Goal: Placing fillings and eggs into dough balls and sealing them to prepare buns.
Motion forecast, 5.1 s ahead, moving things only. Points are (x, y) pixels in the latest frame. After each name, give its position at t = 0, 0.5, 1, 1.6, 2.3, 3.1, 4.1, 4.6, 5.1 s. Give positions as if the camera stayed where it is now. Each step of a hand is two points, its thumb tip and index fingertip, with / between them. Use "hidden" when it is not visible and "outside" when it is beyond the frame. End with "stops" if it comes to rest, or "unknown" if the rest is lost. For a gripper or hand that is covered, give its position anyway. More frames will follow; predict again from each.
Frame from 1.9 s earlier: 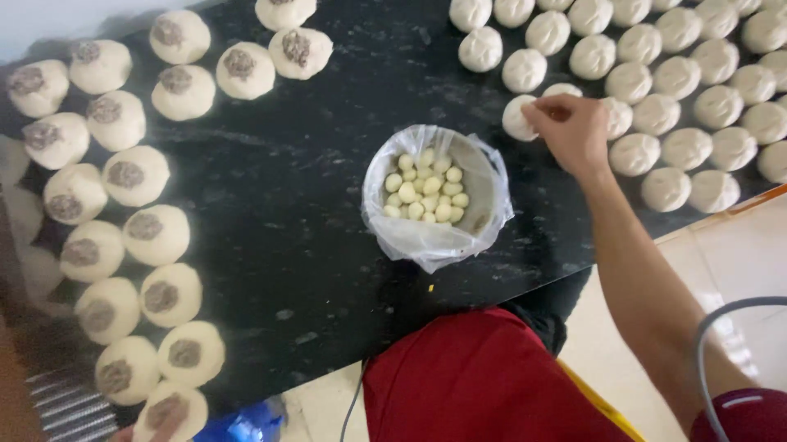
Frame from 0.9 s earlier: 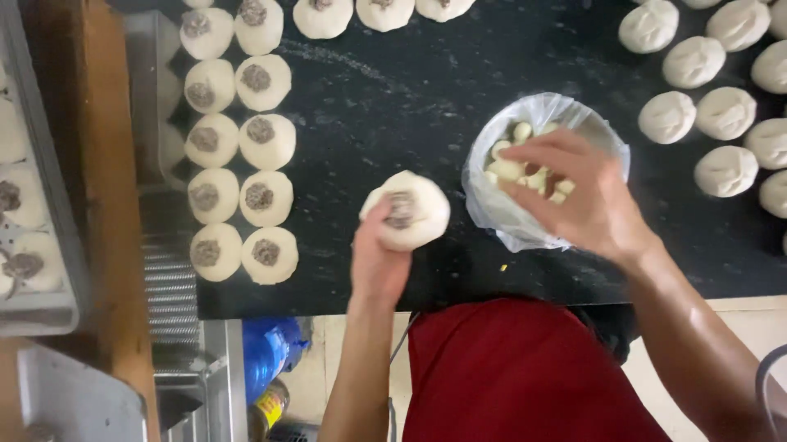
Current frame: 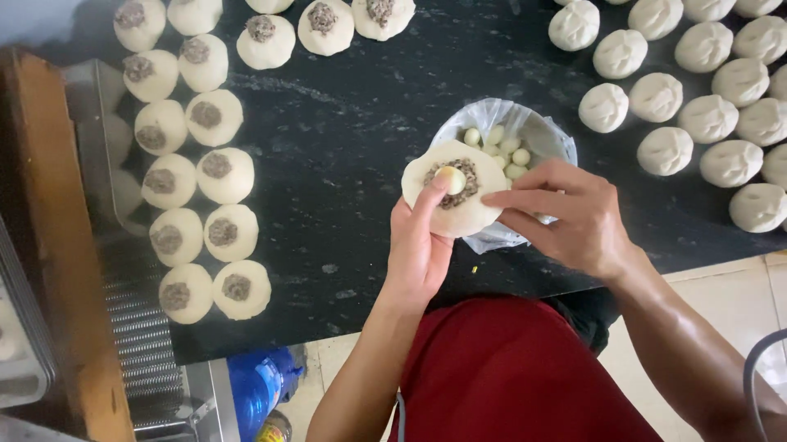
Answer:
dough round with meat filling: (454, 188) (493, 208) (511, 208) (508, 195) (515, 200) (516, 214) (548, 204) (622, 154) (612, 151)
peeled quail egg: (451, 180) (485, 203) hidden hidden hidden hidden hidden hidden hidden
left hand: (439, 177)/(453, 158) (484, 206)/(490, 175) (499, 212)/(504, 190) (487, 202)/(497, 173) (470, 201)/(506, 180) (450, 192)/(506, 172) (352, 199)/(380, 179) (193, 307)/(193, 307) (200, 283)/(204, 293)
right hand: (500, 220)/(490, 198) (527, 215)/(526, 188) (532, 219)/(523, 170) (533, 214)/(529, 186) (527, 213)/(522, 180) (525, 239)/(516, 219) (554, 226)/(559, 219) (624, 164)/(623, 161) (601, 156)/(598, 151)

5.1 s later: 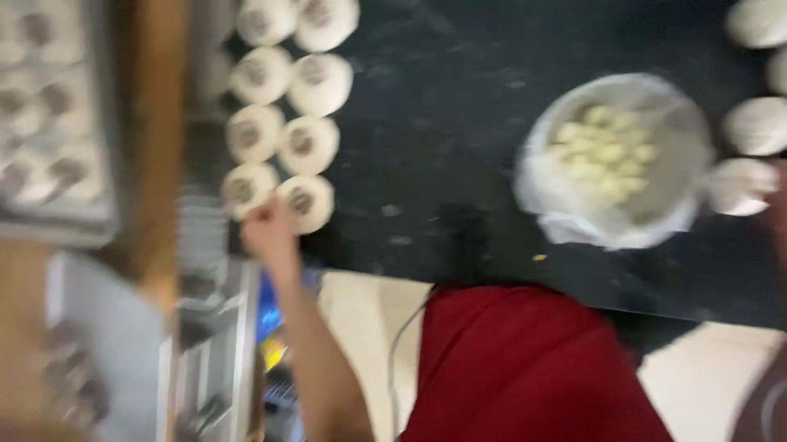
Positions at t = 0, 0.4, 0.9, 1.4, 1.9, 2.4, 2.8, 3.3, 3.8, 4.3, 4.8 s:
dough round with meat filling: (305, 204) (329, 206) (384, 191) (588, 181) (602, 167) (611, 179) (624, 205) (632, 212) (633, 211) (640, 238) (642, 230)
peeled quail egg: hidden hidden (646, 150) (581, 178) (585, 164) (602, 184) hidden hidden hidden hidden hidden
left hand: (277, 196)/(277, 205) (337, 200)/(314, 196) (355, 190)/(363, 169) (571, 182)/(581, 161) (573, 152)/(595, 135) (601, 185)/(595, 148) (611, 213)/(618, 177) (604, 217)/(616, 175) (594, 209)/(612, 164) (593, 219)/(637, 203) (594, 219)/(628, 198)
right hand: (744, 189)/(741, 183) (645, 178)/(629, 163) (638, 174)/(647, 137) (593, 205)/(605, 166) (621, 215)/(620, 194) (647, 215)/(657, 188) (655, 228)/(661, 196) (647, 231)/(656, 200) (651, 228)/(659, 201) (639, 249)/(636, 203) (637, 253)/(637, 235)

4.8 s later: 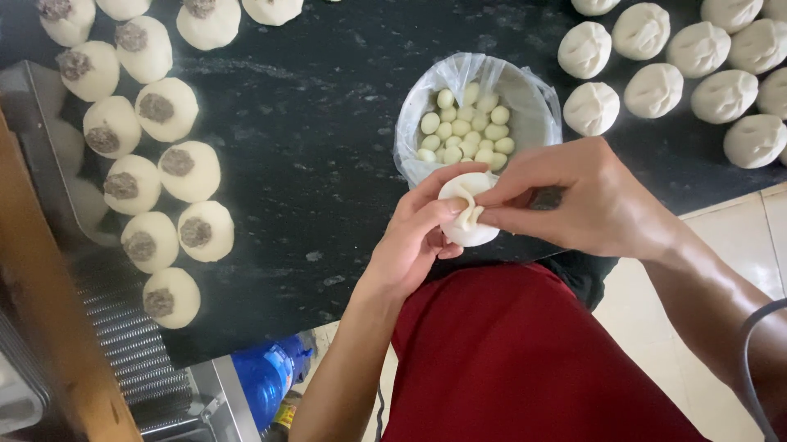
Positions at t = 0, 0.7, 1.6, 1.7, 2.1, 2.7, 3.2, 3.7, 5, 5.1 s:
dough round with meat filling: (470, 209) (455, 197) (659, 151) (676, 147) (675, 152) (671, 147) stops
dough round with meat filling: (171, 297) (171, 297) (171, 297) (171, 297) (171, 297) (171, 306) (331, 221) (444, 183) (458, 205) (459, 203)
peeled quail egg: hidden hidden hidden hidden hidden (488, 164) (475, 159) (445, 180) (459, 197) hidden
left hand: (454, 202)/(478, 169) (423, 169)/(460, 161) (109, 314)/(121, 314) (151, 297)/(157, 299) (193, 244)/(183, 251) (188, 294)/(146, 312) (306, 226)/(320, 205) (432, 186)/(441, 160) (460, 199)/(464, 166) (463, 194)/(465, 162)
right hand: (498, 218)/(491, 202) (473, 229)/(461, 174) unknown

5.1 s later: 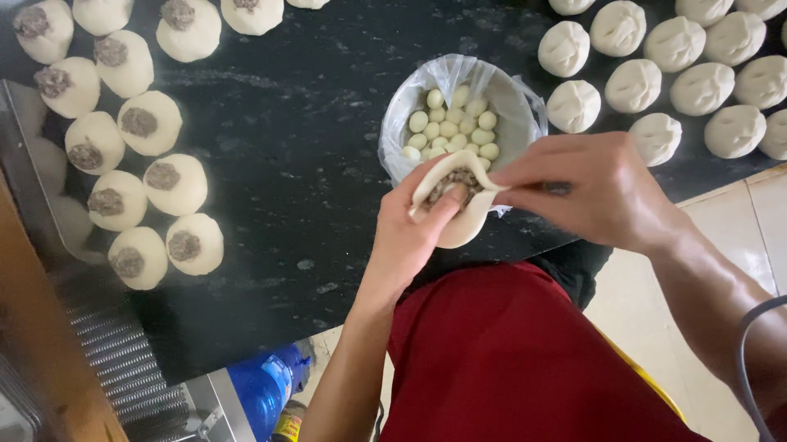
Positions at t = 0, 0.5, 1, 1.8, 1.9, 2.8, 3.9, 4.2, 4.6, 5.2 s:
dough round with meat filling: (455, 199) (455, 195) (462, 178) (481, 191) (482, 200) (458, 196) (623, 146) (618, 146) (622, 123) (622, 123)
plastic-lined bowl of quail eggs: (462, 129) (462, 129) (462, 129) (462, 129) (462, 129) (462, 129) (462, 129) (462, 129) (456, 145) (430, 156)
left hand: (458, 190)/(458, 158) (465, 187)/(458, 161) (452, 177)/(464, 166) (442, 180)/(471, 154) (463, 193)/(478, 162) (402, 161)/(462, 152) (402, 183)/(411, 176) (396, 181)/(396, 177) (409, 196)/(409, 177) (382, 205)/(369, 184)
right hand: (506, 196)/(506, 170) (504, 201)/(499, 175) (509, 195)/(504, 167) (511, 204)/(506, 183) (511, 211)/(508, 195) (475, 249)/(460, 166) (627, 151)/(634, 144) (620, 147)/(632, 133) (508, 122)/(509, 118) (488, 131)/(471, 97)

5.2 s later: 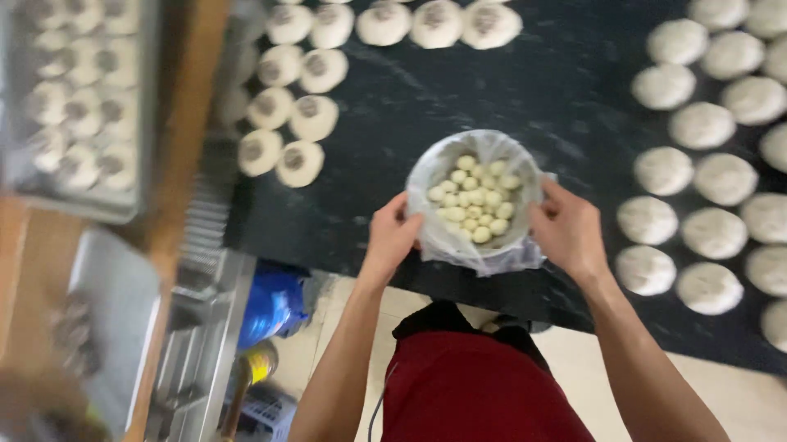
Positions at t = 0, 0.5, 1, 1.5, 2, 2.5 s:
dough round with meat filling: (259, 152) (259, 152) (269, 142) (253, 143) (262, 135) hidden
plastic-lined bowl of quail eggs: (475, 199) (465, 169) (423, 150) stops
left hand: (421, 215)/(422, 196) (262, 172)/(263, 178) (288, 143)/(298, 159) (297, 158)/(274, 157) (293, 157)/(281, 148) unknown
right hand: (532, 206)/(535, 174) (508, 179)/(517, 150) (481, 168)/(487, 148) (449, 174)/(455, 158) (421, 170)/(433, 153) (436, 162)/(441, 144)

